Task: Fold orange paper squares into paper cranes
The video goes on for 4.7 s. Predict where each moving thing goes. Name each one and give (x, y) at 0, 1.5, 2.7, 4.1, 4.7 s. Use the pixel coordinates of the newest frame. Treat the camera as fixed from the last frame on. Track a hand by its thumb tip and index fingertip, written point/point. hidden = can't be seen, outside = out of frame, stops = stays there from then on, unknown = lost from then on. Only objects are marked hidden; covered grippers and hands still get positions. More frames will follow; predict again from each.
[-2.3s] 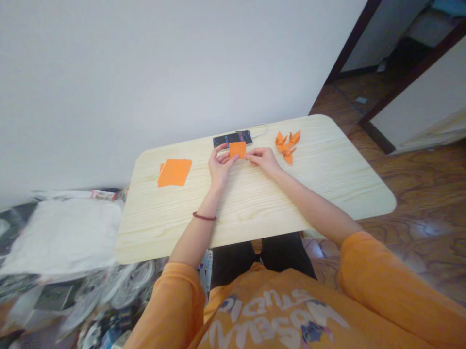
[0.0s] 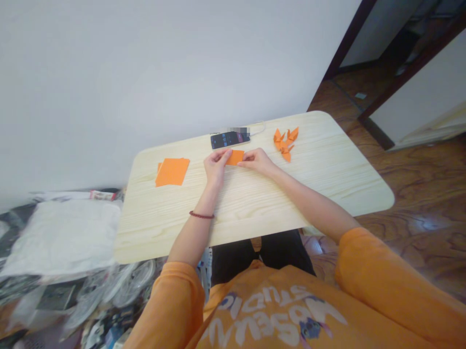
partly folded orange paper: (235, 157) (238, 152) (239, 148) (236, 155) (242, 156)
left hand: (233, 150)/(229, 151) (231, 153)/(227, 148) (236, 151)/(238, 149) (241, 159)/(237, 153) (243, 157)/(241, 155)
right hand: (236, 166)/(242, 166) (242, 151)/(245, 153) (245, 144)/(243, 146) (240, 154)/(246, 152) (244, 151)/(246, 149)

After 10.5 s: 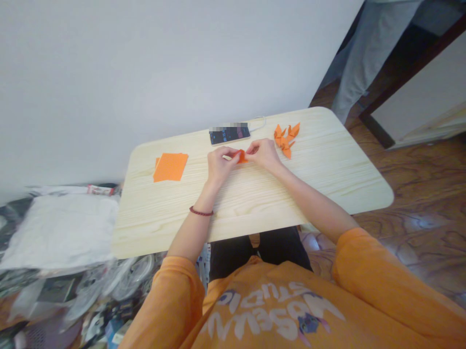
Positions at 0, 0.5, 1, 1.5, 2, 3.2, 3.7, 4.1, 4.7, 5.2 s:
right hand: (244, 156)/(246, 156) (243, 156)/(245, 157) (239, 152)/(246, 152) (240, 161)/(236, 156) (239, 162)/(239, 155) (239, 159)/(237, 157) (239, 161)/(238, 159) (239, 162)/(239, 159) (240, 161)/(241, 159) (240, 159)/(242, 158)

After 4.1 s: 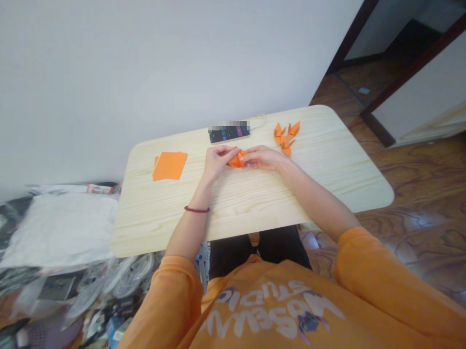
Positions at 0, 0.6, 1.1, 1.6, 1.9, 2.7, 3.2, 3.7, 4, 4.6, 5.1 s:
left hand: (240, 149)/(239, 152) (241, 151)/(239, 151) (241, 152)/(237, 152) (242, 152)/(238, 153) (241, 152)/(238, 152) (242, 155)/(236, 153) (243, 158)/(236, 156) (240, 161)/(231, 159) stops

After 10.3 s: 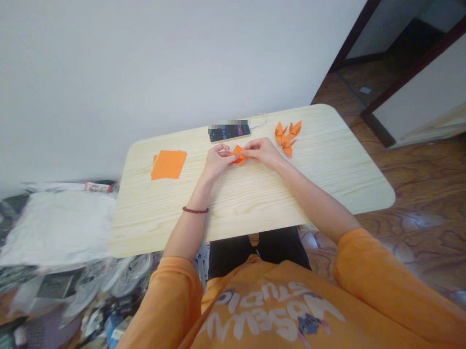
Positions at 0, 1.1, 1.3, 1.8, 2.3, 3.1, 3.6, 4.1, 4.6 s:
partly folded orange paper: (238, 155) (239, 159) (239, 160) (242, 167) (243, 168) (237, 154) (238, 154) (234, 148) (231, 144)
left hand: (241, 157)/(229, 152) (241, 161)/(227, 156) (240, 163)/(226, 158) (241, 168)/(229, 161) (242, 170)/(229, 163) (239, 153)/(225, 152) (241, 153)/(235, 146) (234, 144)/(230, 144) (230, 142)/(223, 145)
right hand: (238, 153)/(242, 153) (241, 156)/(243, 158) (243, 160)/(244, 160) (244, 160)/(244, 163) (244, 152)/(245, 156) (239, 152)/(243, 154) (239, 153)/(242, 156) (242, 154)/(241, 151) (238, 148)/(244, 145)

